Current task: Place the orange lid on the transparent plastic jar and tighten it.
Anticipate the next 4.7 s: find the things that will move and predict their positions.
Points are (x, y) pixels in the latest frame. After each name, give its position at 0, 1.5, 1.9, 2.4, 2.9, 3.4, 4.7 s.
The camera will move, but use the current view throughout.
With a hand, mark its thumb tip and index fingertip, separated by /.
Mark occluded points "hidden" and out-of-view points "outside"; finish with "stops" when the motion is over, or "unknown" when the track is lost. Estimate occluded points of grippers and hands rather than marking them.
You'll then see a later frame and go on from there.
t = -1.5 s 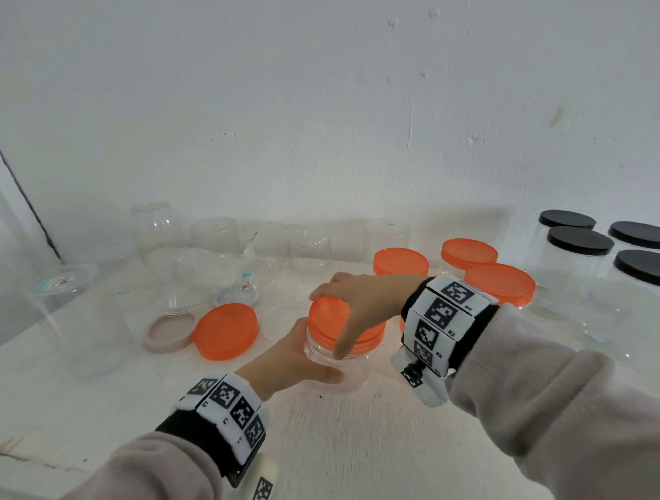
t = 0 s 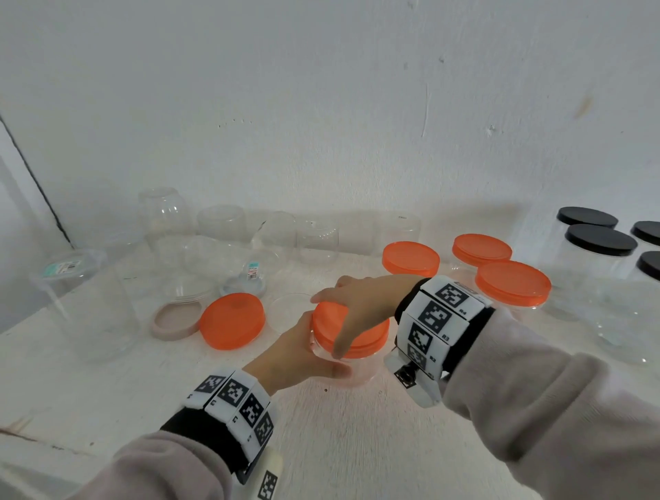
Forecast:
left hand: (349, 373)/(327, 311) (349, 374)/(325, 313) (347, 373)/(326, 312) (350, 374)/(327, 312) (348, 373)/(329, 312) (350, 375)/(334, 311) (314, 329)/(311, 295)
right hand: (328, 357)/(311, 299) (336, 359)/(310, 300) (337, 353)/(308, 300) (340, 361)/(316, 297) (333, 356)/(320, 296) (321, 349)/(326, 294) (320, 348)/(327, 292)

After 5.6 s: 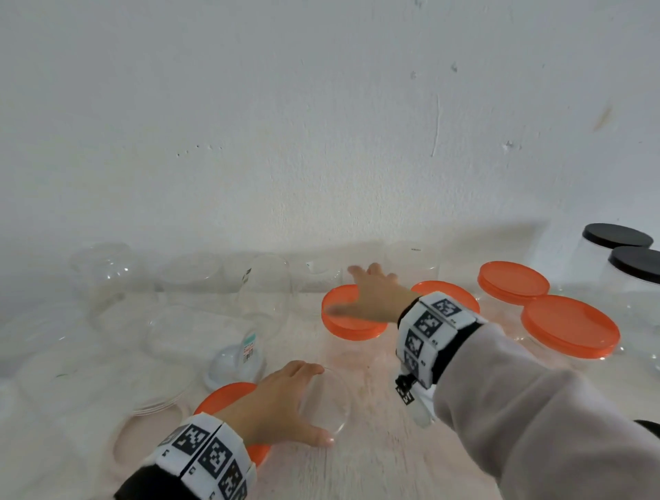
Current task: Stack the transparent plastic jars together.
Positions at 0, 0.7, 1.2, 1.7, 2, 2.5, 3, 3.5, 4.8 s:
clear plastic lid: (323, 404) (323, 399) (322, 400) (324, 368) (294, 350) (271, 351) (301, 366) (346, 382) (406, 437)
tall transparent plastic jar: (411, 266) (405, 266) (407, 253) (397, 232) (387, 264) (385, 381) (377, 411) (368, 421) (388, 468)
left hand: (336, 438)/(325, 364) (337, 438)/(323, 362) (337, 432)/(322, 357) (338, 397)/(322, 335) (300, 344)/(297, 322) (263, 321)/(275, 321) (300, 346)/(296, 324) (373, 402)/(318, 319) outside/(337, 356)
right hand: (329, 306)/(351, 270) (383, 269)/(412, 250) (385, 267)/(415, 224) (393, 235)/(428, 190) (412, 263)/(429, 256) (443, 376)/(413, 406) (420, 479)/(388, 420) outside/(385, 386) (403, 486)/(387, 338)

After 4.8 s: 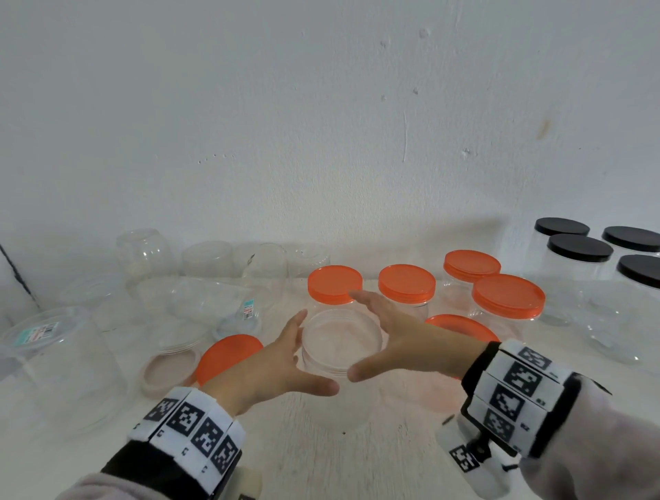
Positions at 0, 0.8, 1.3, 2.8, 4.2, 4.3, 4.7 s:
left hand: (344, 393)/(311, 307) (347, 389)/(331, 322) (351, 390)/(328, 320) (349, 389)/(331, 325) (354, 389)/(331, 325) (353, 390)/(332, 327) (355, 390)/(336, 326)
right hand: (343, 375)/(347, 290) (339, 374)/(299, 318) (336, 377)/(297, 325) (309, 379)/(317, 321) (322, 377)/(310, 324) (305, 357)/(333, 324) (311, 376)/(306, 328)

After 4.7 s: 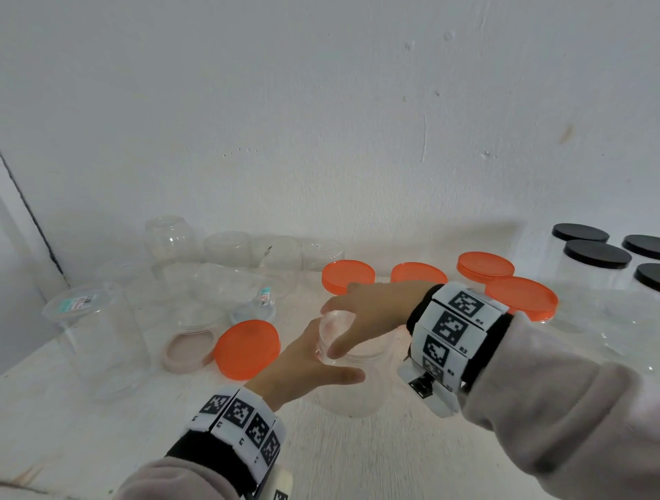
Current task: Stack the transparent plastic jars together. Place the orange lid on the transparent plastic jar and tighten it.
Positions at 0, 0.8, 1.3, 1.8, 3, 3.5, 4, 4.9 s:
clear plastic lid: (355, 333) (353, 335) (354, 332) (379, 195) hidden (384, 238) stops
tall transparent plastic jar: (352, 373) (352, 375) (349, 366) (361, 221) hidden hidden hidden (382, 261)
orange lid: (246, 349) (246, 349) (244, 341) (249, 340) (246, 331) (249, 314) (248, 305) (244, 280)
short transparent plastic jar: (323, 259) (323, 259) (323, 259) (323, 259) (319, 254) (320, 248) (321, 242) (316, 269)
left hand: (364, 375)/(348, 315) (366, 377)/(344, 316) (295, 363)/(286, 315) (276, 364)/(270, 318) (277, 361)/(276, 313) (279, 341)/(275, 302) (277, 330)/(276, 296) (250, 265)/(237, 248)
right hand: (323, 358)/(319, 315) (328, 362)/(334, 306) (330, 361)/(332, 302) (354, 211)/(375, 171) (314, 254)/(327, 241) unknown

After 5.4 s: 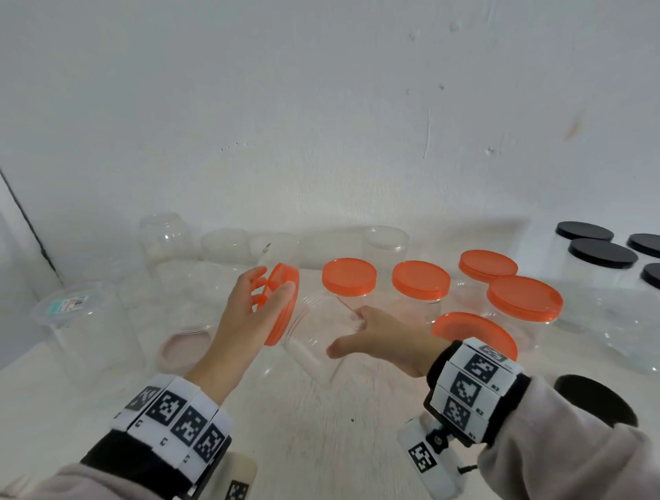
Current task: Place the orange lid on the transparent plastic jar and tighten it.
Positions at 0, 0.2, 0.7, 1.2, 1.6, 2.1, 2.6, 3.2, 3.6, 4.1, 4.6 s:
orange lid: (279, 303) (298, 311) (325, 328) (354, 351) (352, 354) (344, 359) stops
short transparent plastic jar: (323, 336) (325, 350) (352, 375) (352, 388) (351, 390) (340, 395) (343, 395) stops
left hand: (286, 279)/(268, 263) (316, 292)/(290, 267) (344, 322)/(319, 281) (391, 377)/(363, 299) (388, 393)/(352, 298) (345, 418)/(323, 332) (344, 414)/(329, 339) stops
right hand: (324, 356)/(343, 325) (325, 376)/(344, 324) (364, 422)/(371, 342) (351, 417)/(357, 337) (355, 414)/(362, 340) (341, 395)/(319, 319) (310, 386)/(339, 331) (311, 390)/(319, 325) (320, 394)/(320, 329) (318, 395)/(322, 328) (312, 389)/(324, 326)

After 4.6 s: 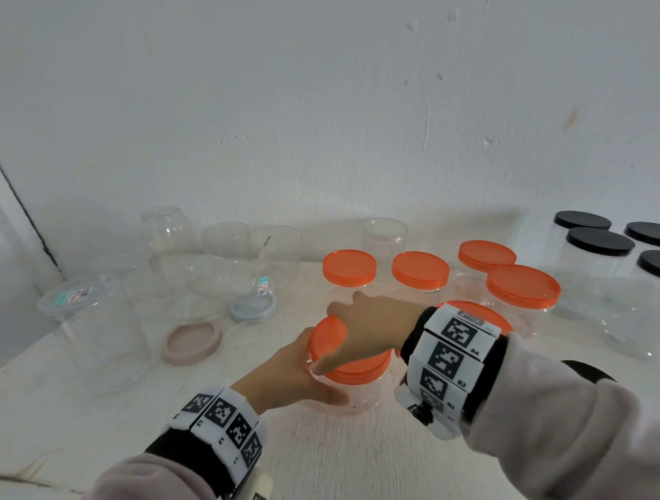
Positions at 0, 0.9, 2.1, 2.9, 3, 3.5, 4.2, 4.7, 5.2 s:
right hand: (314, 375)/(325, 315) (301, 360)/(333, 311) (320, 374)/(310, 320) (326, 375)/(311, 318) (314, 365)/(318, 316) (308, 360)/(327, 316) (339, 383)/(306, 321) (330, 382)/(315, 313) (317, 368)/(327, 308)

